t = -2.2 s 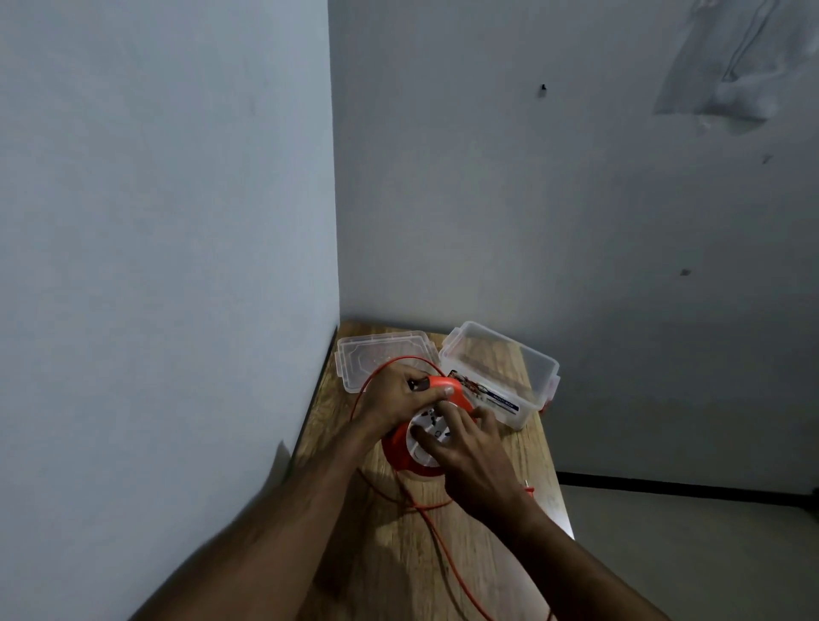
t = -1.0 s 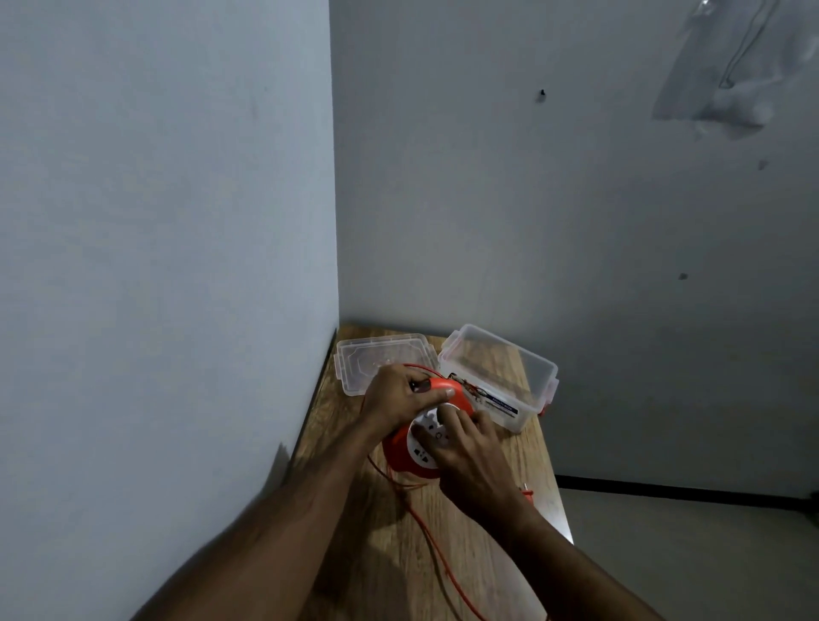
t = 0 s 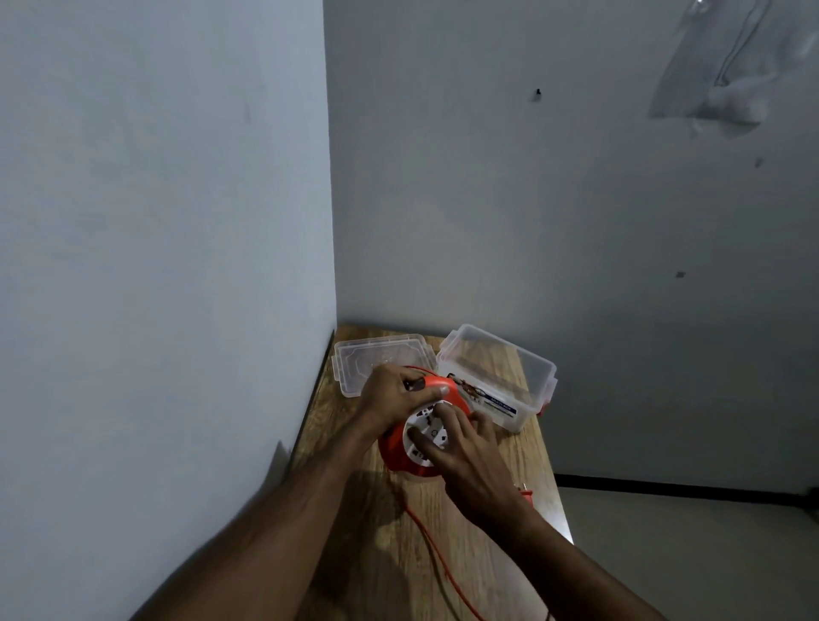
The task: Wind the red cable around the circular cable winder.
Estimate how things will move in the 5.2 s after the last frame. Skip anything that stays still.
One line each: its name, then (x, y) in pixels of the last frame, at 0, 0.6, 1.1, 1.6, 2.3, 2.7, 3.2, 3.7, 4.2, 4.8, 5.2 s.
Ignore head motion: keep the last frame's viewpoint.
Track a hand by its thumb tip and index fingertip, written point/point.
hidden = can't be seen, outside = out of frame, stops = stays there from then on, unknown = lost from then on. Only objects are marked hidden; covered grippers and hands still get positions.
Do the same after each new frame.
left hand: (446, 388)/(434, 378) (446, 379)/(432, 376) (446, 384)/(433, 372) (454, 379)/(438, 375) (448, 383)/(434, 374) (456, 379)/(440, 371) (448, 380)/(435, 372) (446, 375)/(435, 370) (454, 379)/(441, 375) (442, 372)/(428, 385) (454, 386)/(442, 384)
right hand: (432, 467)/(415, 424) (414, 450)/(435, 403) (434, 474)/(413, 437) (414, 452)/(424, 404) (431, 470)/(408, 437) (430, 461)/(418, 425) (421, 449)/(428, 406) (432, 458)/(418, 422) (429, 459)/(422, 419) (423, 451)/(425, 410) (435, 465)/(415, 433)

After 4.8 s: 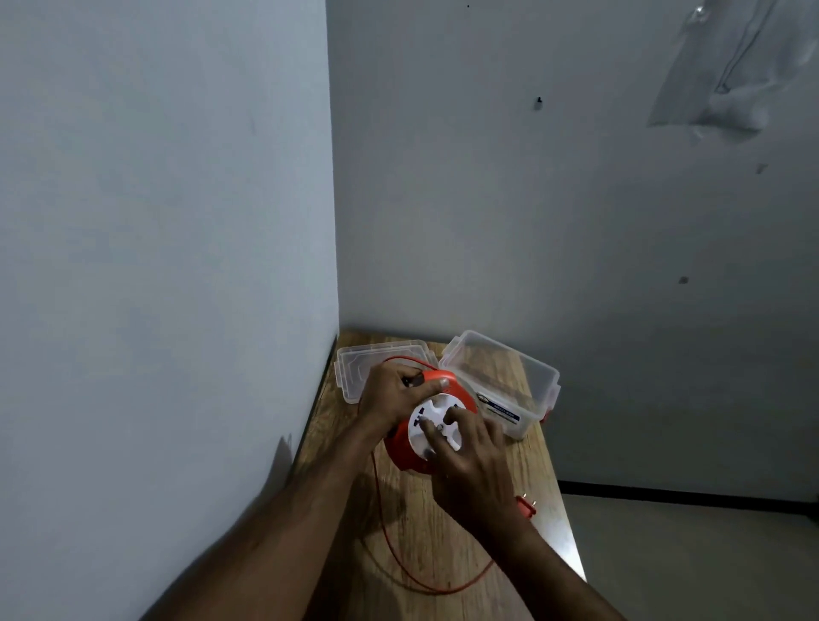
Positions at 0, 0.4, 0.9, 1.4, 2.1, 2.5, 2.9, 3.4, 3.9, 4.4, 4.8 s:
left hand: (445, 379)/(431, 392) (457, 393)/(445, 391) (454, 380)/(440, 374) (449, 381)/(437, 370) (457, 389)/(442, 376) (452, 380)/(438, 382) (454, 387)/(439, 373) (445, 379)/(431, 373) (458, 387)/(442, 375) (453, 375)/(442, 371) (455, 378)/(444, 374)
right hand: (426, 459)/(428, 417) (438, 474)/(418, 441) (416, 443)/(435, 403) (420, 444)/(443, 411) (425, 468)/(413, 433) (418, 447)/(433, 402) (419, 444)/(446, 410) (436, 470)/(413, 435) (429, 465)/(416, 424) (422, 441)/(440, 394) (421, 432)/(449, 397)

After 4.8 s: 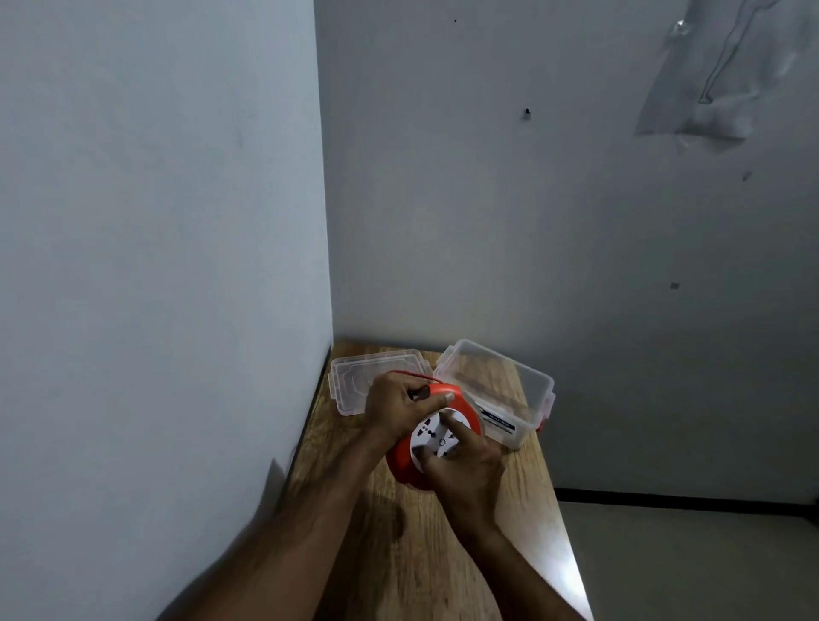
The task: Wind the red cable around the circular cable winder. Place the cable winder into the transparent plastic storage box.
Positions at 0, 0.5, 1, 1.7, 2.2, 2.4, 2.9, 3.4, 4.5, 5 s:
red and white extension cable reel: (434, 435) (429, 440) (430, 430) (428, 427) (423, 421) (426, 418) (434, 409) (431, 407) (358, 534) (346, 556)
left hand: (449, 390)/(438, 385) (454, 399)/(442, 391) (454, 387)/(438, 391) (440, 384)/(429, 380) (444, 381)/(432, 375) (448, 377)/(435, 374) (449, 366)/(436, 364) (429, 362)/(420, 359) (336, 485)/(332, 500) (325, 511)/(322, 525)
right hand: (415, 445)/(443, 409) (434, 482)/(412, 441) (417, 460)/(427, 412) (422, 441)/(441, 411) (435, 462)/(409, 416) (427, 459)/(412, 416) (416, 423)/(437, 387) (446, 406)/(465, 385) (388, 517)/(402, 488) (370, 536)/(388, 509)

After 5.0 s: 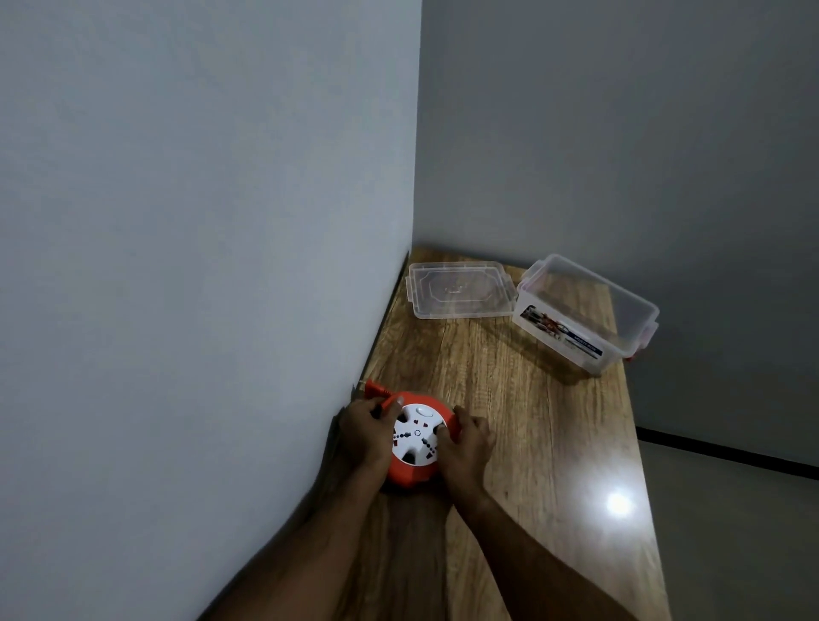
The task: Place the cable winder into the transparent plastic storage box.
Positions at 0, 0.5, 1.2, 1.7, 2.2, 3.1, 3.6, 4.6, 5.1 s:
transparent plastic storage box: (585, 315) (585, 315) (585, 315) (585, 309) (586, 306) (575, 384) (581, 412) stops
left hand: (400, 397)/(396, 409) (387, 373)/(392, 388) (519, 278)/(499, 277) (542, 261)/(530, 268) (545, 262)/(546, 273) (510, 356)/(511, 362) (498, 360)/(480, 353) (370, 432)/(355, 432) (374, 429)/(363, 421)
right hand: (439, 426)/(457, 407) (448, 413)/(470, 394) (617, 327)/(647, 322) (638, 323)/(664, 320) (636, 320)/(642, 314) (629, 383)/(628, 357) (634, 377)/(658, 346) (425, 422)/(436, 391) (419, 416)/(433, 394)

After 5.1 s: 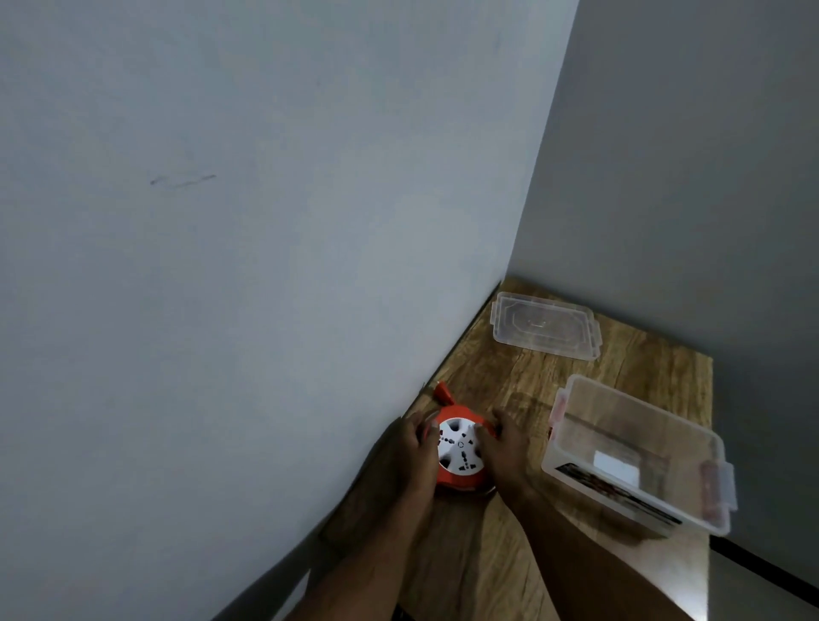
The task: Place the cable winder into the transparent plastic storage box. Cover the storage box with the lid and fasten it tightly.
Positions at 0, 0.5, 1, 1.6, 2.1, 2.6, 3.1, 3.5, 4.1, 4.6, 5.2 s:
red and white extension cable reel: (459, 448) (467, 409) (603, 380) (638, 452) (616, 466) (612, 466) (613, 466) (612, 450) stops
transparent plastic lid: (545, 325) (545, 325) (545, 325) (545, 325) (545, 325) (545, 325) (545, 325) (545, 325) (545, 325) (548, 320) (589, 307)
left hand: (435, 419)/(426, 411) (440, 372)/(434, 359) (581, 349)/(567, 339) (624, 415)/(618, 409) (611, 430)/(607, 422) (612, 424)/(612, 410) (623, 428)/(617, 404) (609, 356)/(597, 334) (518, 296)/(489, 288) (525, 298)/(505, 295) (558, 278)/(538, 272)
right hand: (476, 422)/(494, 409) (488, 386)/(492, 373) (646, 380)/(656, 371) (689, 438)/(697, 437) (692, 456)/(695, 464) (683, 469)/(673, 474) (673, 469)/(671, 475) (661, 391)/(658, 392) (606, 324)/(624, 318) (586, 319)/(592, 322) (640, 312)/(649, 308)

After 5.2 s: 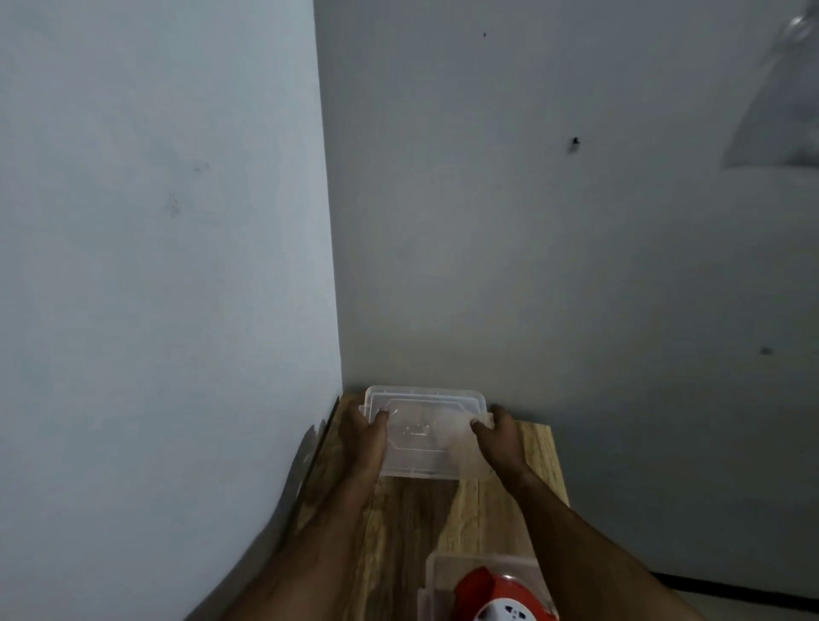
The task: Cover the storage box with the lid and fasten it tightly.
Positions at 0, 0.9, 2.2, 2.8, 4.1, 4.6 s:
transparent plastic lid: (426, 433) (532, 557) outside outside (482, 591) (479, 591)
left hand: (386, 408)/(365, 401) (437, 523)/(443, 524) outside outside/(471, 551) (502, 610)/(456, 521) (501, 610)/(456, 520)
right hand: (475, 424)/(482, 414) (655, 545)/(616, 558) outside outside (544, 573)/(561, 586) (566, 583)/(577, 584)

